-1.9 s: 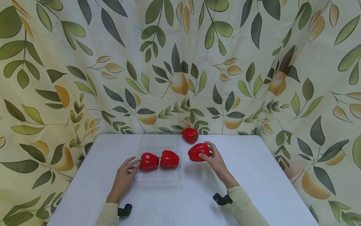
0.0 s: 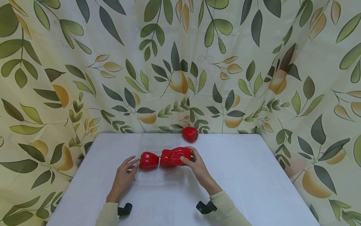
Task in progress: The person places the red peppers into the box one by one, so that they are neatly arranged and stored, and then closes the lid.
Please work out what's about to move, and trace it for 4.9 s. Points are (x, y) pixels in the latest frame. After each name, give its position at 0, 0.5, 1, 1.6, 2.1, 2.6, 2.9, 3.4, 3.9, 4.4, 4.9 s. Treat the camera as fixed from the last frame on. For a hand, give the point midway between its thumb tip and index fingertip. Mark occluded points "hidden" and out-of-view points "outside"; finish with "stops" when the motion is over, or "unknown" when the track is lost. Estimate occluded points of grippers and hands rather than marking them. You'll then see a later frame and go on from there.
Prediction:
red bell pepper: (180, 156) (174, 158) (167, 161) (159, 164) (155, 165) (152, 168) (151, 170) stops
right hand: (189, 152) (183, 154) (176, 156) (169, 160) (165, 162) (162, 166) (161, 167) stops

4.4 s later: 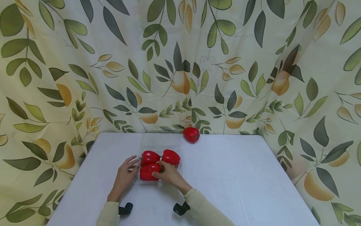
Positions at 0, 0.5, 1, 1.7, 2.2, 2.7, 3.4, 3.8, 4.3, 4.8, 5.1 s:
right hand: (161, 169) (162, 169) (167, 167) (174, 155) (185, 149) (195, 143) (202, 139) (205, 138) (205, 137) (202, 135) (200, 134)

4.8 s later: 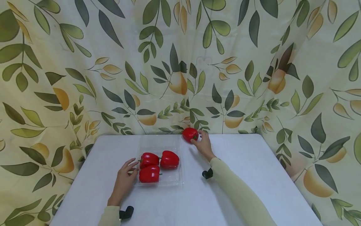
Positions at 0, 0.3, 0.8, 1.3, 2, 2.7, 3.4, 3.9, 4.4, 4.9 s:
red bell pepper: (190, 135) (190, 135) (190, 135) (191, 135) (193, 136) (194, 139) (195, 143) (194, 146) (192, 149) (190, 153)
right hand: (201, 135) (199, 134) (198, 134) (198, 133) (202, 134) (204, 137) (206, 142) (205, 144) (204, 148) (202, 152)

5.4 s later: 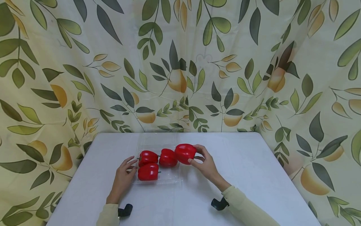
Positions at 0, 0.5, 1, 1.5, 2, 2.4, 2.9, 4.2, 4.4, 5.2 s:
red bell pepper: (185, 154) (179, 159) (173, 162) (170, 165) (169, 167) (168, 168) stops
right hand: (197, 153) (190, 157) (185, 160) (181, 162) (180, 164) (179, 166) stops

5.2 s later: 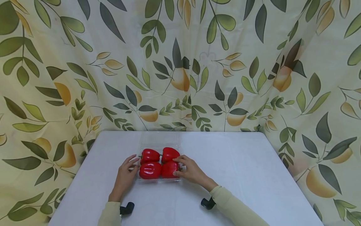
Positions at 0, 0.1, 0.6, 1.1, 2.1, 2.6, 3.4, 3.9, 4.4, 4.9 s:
right hand: (180, 167) (180, 167) (180, 166) (180, 166) (188, 155) (190, 146) (190, 135) (190, 135) (189, 136) (188, 137)

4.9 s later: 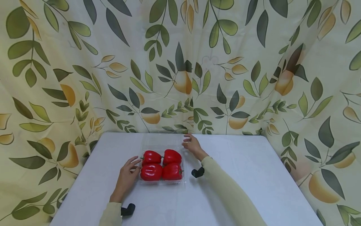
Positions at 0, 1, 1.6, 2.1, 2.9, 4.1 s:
clear plastic box lid: (163, 139) (163, 135) (163, 131) (163, 130) (163, 131) (162, 133)
left hand: (148, 163) (147, 163) (147, 163) (147, 163) (147, 163) (139, 137)

